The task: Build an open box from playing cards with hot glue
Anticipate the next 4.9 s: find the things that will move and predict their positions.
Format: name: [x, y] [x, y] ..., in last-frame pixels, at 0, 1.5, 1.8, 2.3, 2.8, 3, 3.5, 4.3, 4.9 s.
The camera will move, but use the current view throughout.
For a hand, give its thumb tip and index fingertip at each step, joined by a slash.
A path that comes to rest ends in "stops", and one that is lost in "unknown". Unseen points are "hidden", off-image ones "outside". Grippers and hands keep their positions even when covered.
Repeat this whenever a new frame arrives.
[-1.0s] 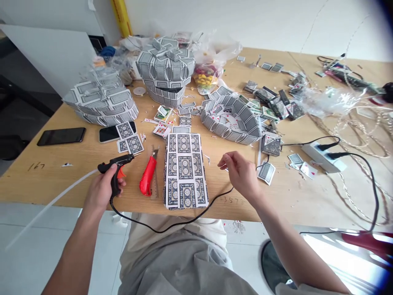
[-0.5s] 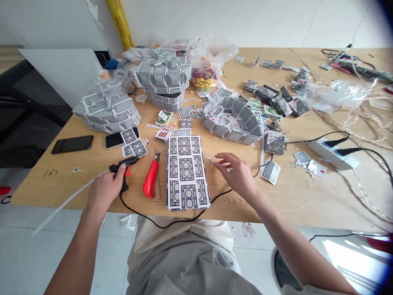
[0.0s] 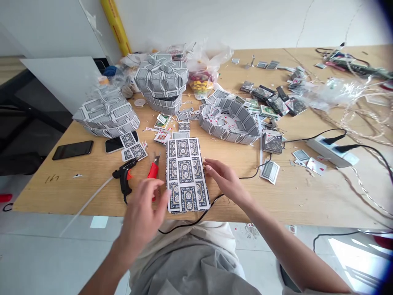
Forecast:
rectangular playing-card box: [187, 175] [190, 189] [184, 191] [187, 182] [194, 168] [194, 169] [197, 172] stops
folded playing-card piece: [162, 137] [162, 137] [162, 137] [162, 137] [162, 137] [162, 137] [162, 137] [167, 133] [172, 152]
left hand: [165, 189]/[162, 184] [174, 176]/[182, 177] [167, 176]/[171, 180] [174, 168]/[174, 166] [179, 157]/[181, 157] [178, 159]/[178, 164] [177, 159]/[173, 170] [167, 139]/[168, 143] [168, 148]/[164, 153]
right hand: [206, 166]/[201, 161] [209, 150]/[204, 134] [204, 148]/[202, 152] [217, 146]/[209, 136] [212, 150]/[206, 143] [210, 152]/[204, 142] [213, 150]/[206, 141] [219, 146]/[215, 141] [220, 143]/[212, 142]

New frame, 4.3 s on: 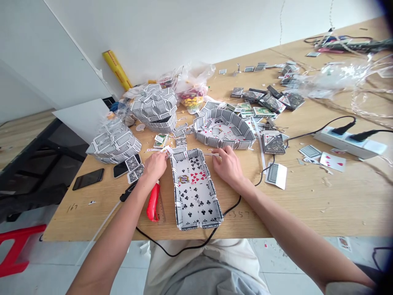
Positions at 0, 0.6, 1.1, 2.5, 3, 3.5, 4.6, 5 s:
rectangular playing-card box: [195, 189] [195, 189] [195, 189] [195, 189] [195, 189] [193, 191] [190, 194] [182, 198]
folded playing-card piece: [167, 151] [167, 170] [184, 200] [172, 174] [180, 172] [181, 173] [190, 172] [190, 172]
left hand: [166, 158]/[167, 161] [158, 170]/[157, 174] [174, 202]/[175, 197] [171, 179]/[169, 169] [177, 182]/[173, 174] [178, 183]/[174, 177] [171, 187]/[176, 181] [180, 177]/[189, 174]
right hand: [215, 157]/[211, 153] [214, 154]/[207, 154] [192, 179]/[189, 171] [219, 172]/[216, 165] [218, 173]/[213, 168] [207, 181]/[203, 173] [202, 213]/[202, 197] [201, 187]/[186, 168]

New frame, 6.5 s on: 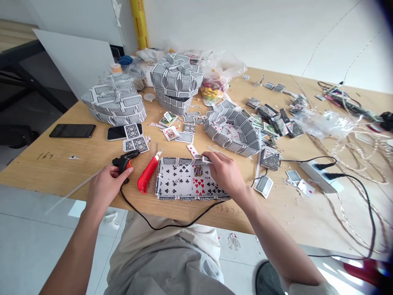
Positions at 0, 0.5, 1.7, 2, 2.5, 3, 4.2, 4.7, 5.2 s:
black hot glue gun: [123, 161] [121, 160] [155, 182] [155, 183] [155, 183] [155, 182] [151, 181] [151, 181] [153, 184]
folded playing-card piece: [204, 158] [218, 153] [201, 167] stops
left hand: [132, 169]/[121, 174] [125, 168]/[121, 170] [159, 191]/[162, 198] [158, 190]/[162, 199] [158, 191]/[161, 199] [158, 190]/[161, 200] [155, 191]/[154, 202] [154, 191]/[153, 202] [157, 195]/[156, 201]
right hand: [212, 162]/[201, 158] [211, 154]/[213, 155] [198, 176]/[195, 171] [199, 178]/[195, 172] [196, 178]/[193, 174] [197, 177]/[194, 175] [196, 178]/[196, 181] [197, 178]/[195, 180] [197, 177]/[196, 177]

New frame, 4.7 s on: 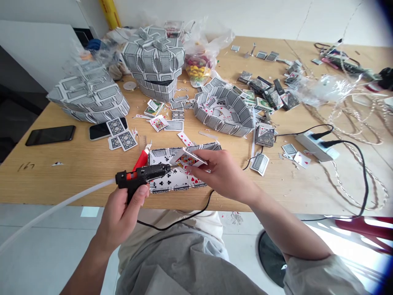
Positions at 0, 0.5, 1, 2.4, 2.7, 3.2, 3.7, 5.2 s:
black hot glue gun: [138, 178] [139, 180] [95, 162] [104, 164] stops
rectangular playing-card box: [182, 172] [182, 172] [182, 172] [197, 170] [197, 171] [195, 170] stops
folded playing-card piece: [190, 158] [191, 156] [204, 133] [199, 144] [199, 145] [196, 148] [196, 156] [196, 156]
left hand: [144, 187]/[145, 197] [146, 191]/[148, 196] [104, 164]/[107, 181] [186, 143]/[186, 143] [187, 144]/[185, 145] [184, 145]/[185, 146] [184, 149]/[188, 148] [184, 150]/[189, 149]
right hand: [185, 168]/[185, 170] [185, 166]/[185, 166] [201, 138]/[199, 137] [210, 145]/[197, 141] [211, 144]/[196, 141] [209, 145]/[196, 144] [207, 150]/[192, 149] [206, 149]/[197, 148]

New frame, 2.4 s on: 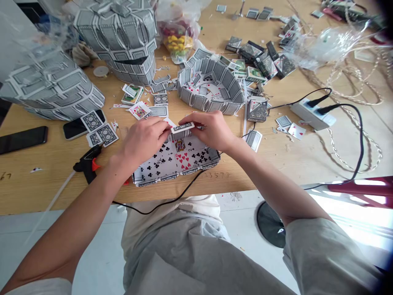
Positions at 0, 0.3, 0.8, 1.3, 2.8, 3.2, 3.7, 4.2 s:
folded playing-card piece: [182, 129] [182, 130] [181, 133] [181, 142] stops
left hand: [167, 129]/[169, 130] [168, 130]/[169, 131] [166, 132]/[169, 133] [167, 136]/[172, 135] stops
right hand: [194, 128]/[180, 126] [195, 127]/[179, 126] [193, 129]/[179, 129] [192, 134]/[176, 135] [191, 133]/[182, 134] stops

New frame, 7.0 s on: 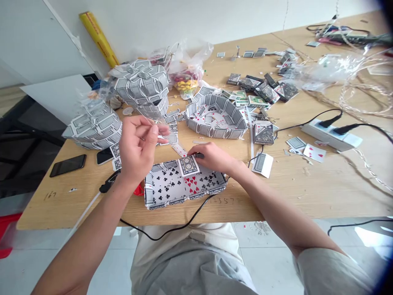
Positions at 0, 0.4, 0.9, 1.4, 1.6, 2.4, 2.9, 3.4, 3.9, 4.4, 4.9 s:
rectangular playing-card box: [185, 182] [184, 183] [184, 182] [185, 183] [186, 182] [185, 181] [183, 180] [181, 180] [181, 180] [180, 174] [179, 172]
folded playing-card piece: [189, 166] [189, 166] [189, 166] [189, 165] [189, 165] [189, 165] [177, 164] stops
folded playing-card piece: [154, 139] [154, 139] [154, 139] [154, 139] [154, 139] [154, 139] [154, 139] [154, 139] [154, 138] [139, 144] [171, 214]
clear plastic ruler: [163, 131] [166, 136] [174, 135] [179, 139] [180, 137] [182, 132] [142, 117] [149, 157] [154, 156] stops
left hand: [159, 127]/[152, 127] [165, 135]/[158, 133] [181, 145]/[181, 145] [186, 151]/[187, 152] [186, 151]/[188, 153] [188, 148]/[190, 150] [158, 132]/[157, 130] [157, 152]/[156, 156] [149, 142]/[152, 146] [134, 149]/[135, 155] [152, 227]/[161, 232]
right hand: [194, 157]/[187, 158] [195, 157]/[187, 158] [196, 157]/[187, 159] [195, 157]/[187, 159] [196, 157]/[187, 159] [195, 157]/[190, 160] [195, 157]/[187, 158] [203, 164]/[198, 150] [198, 197]/[192, 189] [189, 190]/[187, 191] [172, 210]/[170, 199]

